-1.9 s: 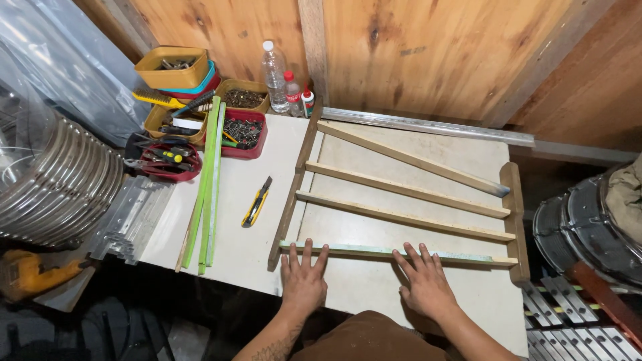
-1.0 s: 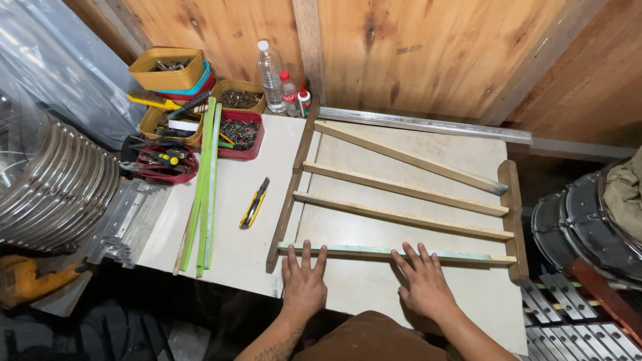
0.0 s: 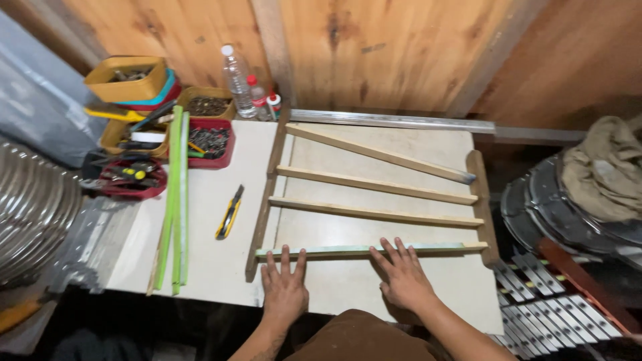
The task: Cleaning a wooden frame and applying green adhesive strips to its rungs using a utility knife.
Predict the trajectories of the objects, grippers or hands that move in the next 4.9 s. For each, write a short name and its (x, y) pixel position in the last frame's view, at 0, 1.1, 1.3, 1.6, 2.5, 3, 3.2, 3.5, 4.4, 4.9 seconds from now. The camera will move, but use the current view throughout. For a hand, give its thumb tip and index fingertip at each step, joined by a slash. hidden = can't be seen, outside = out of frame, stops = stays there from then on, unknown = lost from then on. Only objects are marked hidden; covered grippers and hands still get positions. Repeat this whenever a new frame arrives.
left hand: (296, 288)/(302, 248) (297, 288)/(303, 248) (297, 289)/(303, 248) (296, 289)/(303, 248) (296, 289)/(303, 249) (298, 290)/(304, 248) (296, 289)/(303, 248) (296, 289)/(304, 248) (305, 284)/(303, 244) (325, 272)/(323, 238)
right hand: (382, 286)/(371, 248) (445, 271)/(443, 234) (438, 272)/(442, 234) (394, 280)/(398, 243) (435, 276)/(435, 241) (444, 276)/(443, 240) stops

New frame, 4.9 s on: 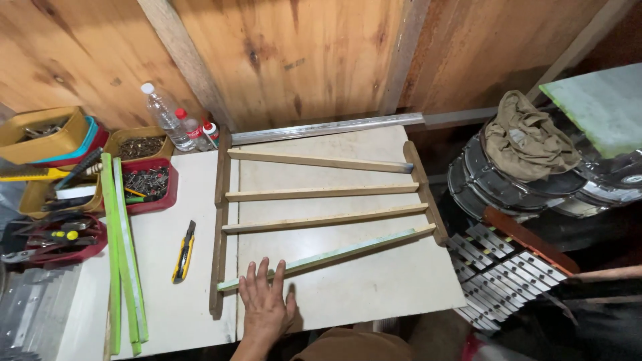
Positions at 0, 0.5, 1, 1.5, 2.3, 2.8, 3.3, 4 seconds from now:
green adhesive strip: (323, 257) (325, 260) (325, 261) (342, 266) (418, 294) (390, 269) (481, 329) (474, 336)
yellow and black utility knife: (184, 253) (184, 253) (184, 253) (184, 253) (184, 253) (187, 247) (216, 225) (374, 283)
left hand: (289, 294)/(279, 261) (289, 279)/(285, 255) (281, 281)/(296, 260) (292, 293)/(296, 278) (273, 282)/(268, 272) (196, 266)/(181, 249) (219, 234)/(212, 228) (368, 296)/(372, 289)

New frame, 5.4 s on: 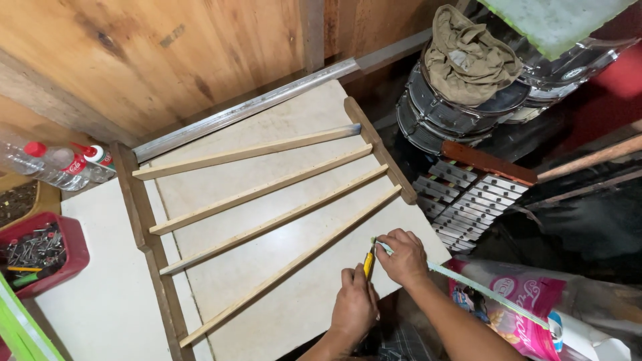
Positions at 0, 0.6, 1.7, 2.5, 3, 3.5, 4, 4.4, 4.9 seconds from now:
yellow and black utility knife: (369, 263) (369, 263) (371, 263) (369, 268) (366, 267) (367, 267) (368, 268) (369, 266) (364, 283)
left hand: (371, 284)/(361, 263) (370, 285)/(361, 264) (371, 284)/(364, 265) (375, 299)/(362, 273) (366, 285)/(362, 265) (367, 285)/(361, 265) (374, 305)/(368, 259) (376, 307)/(369, 256) (368, 301)/(356, 273)

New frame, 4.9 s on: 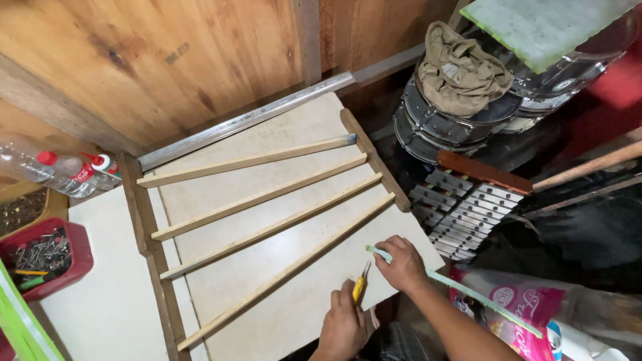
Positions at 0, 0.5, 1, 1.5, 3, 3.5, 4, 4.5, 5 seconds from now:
green adhesive strip: (457, 286) (462, 283) (460, 282) (460, 282) (311, 288) outside (264, 278) (262, 308) (268, 300)
yellow and black utility knife: (359, 287) (362, 267) (365, 264) (366, 261) outside outside (94, 353) stops
left hand: (364, 305)/(352, 277) (360, 287)/(356, 261) (370, 301)/(360, 262) (375, 305)/(361, 264) outside outside (260, 328)/(244, 310) (240, 332)/(246, 293) (242, 327)/(249, 290)
right hand: (376, 253)/(376, 244) (373, 253)/(373, 244) (373, 252)/(373, 245) (374, 251)/(373, 244) (337, 246)/(333, 229) (332, 207)/(332, 192) (378, 123)/(374, 122) (367, 209)/(369, 206) (366, 207)/(372, 201)

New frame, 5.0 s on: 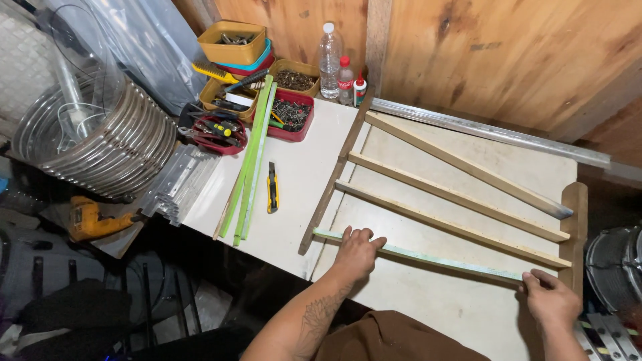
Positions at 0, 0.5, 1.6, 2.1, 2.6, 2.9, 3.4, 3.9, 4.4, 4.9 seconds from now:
green adhesive strip: (259, 159) (259, 159) (259, 159) (259, 159) (260, 157) (260, 156) (278, 139) (370, 156) (378, 172) (425, 228)
left hand: (362, 257)/(384, 240) (341, 259)/(345, 229) (331, 257)/(334, 226) (256, 229)/(243, 222) (238, 229)/(240, 228) (241, 228)/(241, 228) (280, 202)/(275, 201) (387, 234)/(377, 230) (404, 226)/(416, 208) (382, 231)/(391, 206)
right hand: (525, 273)/(533, 274) (527, 274)/(536, 272) (467, 296)/(482, 262) (465, 300)/(481, 269) (472, 304)/(489, 275) (471, 306)/(486, 275) (451, 293)/(457, 276) (409, 237)/(401, 228) (450, 265)/(441, 248) (526, 270)/(521, 255)

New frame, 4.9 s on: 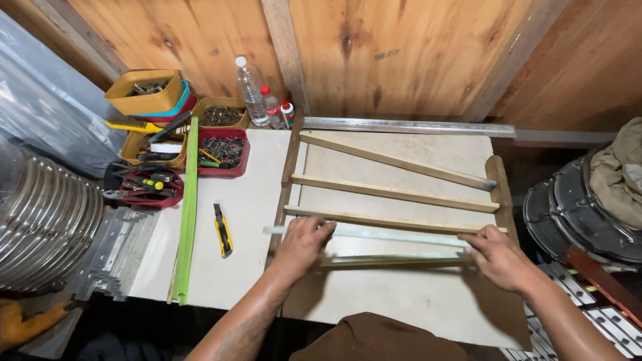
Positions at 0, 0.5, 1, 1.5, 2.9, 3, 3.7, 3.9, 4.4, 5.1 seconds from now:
green adhesive strip: (371, 234) (388, 218) (387, 217) (388, 218) (382, 216) stops
left hand: (332, 248)/(334, 222) (338, 217)/(343, 212) (337, 214)/(342, 210) (332, 214)/(337, 213) (319, 218)/(316, 213) (317, 217)/(315, 214) (310, 214)/(314, 212) (309, 214)/(314, 212) (303, 215)/(310, 212) (317, 213)/(317, 203)
right hand: (465, 249)/(459, 235) (461, 227)/(449, 220) (444, 238)/(441, 222) (439, 239)/(436, 224) (429, 238)/(428, 227) (428, 237)/(428, 227) (430, 237)/(430, 219) (430, 237)/(429, 221) (430, 238)/(429, 222) (420, 237)/(420, 220)

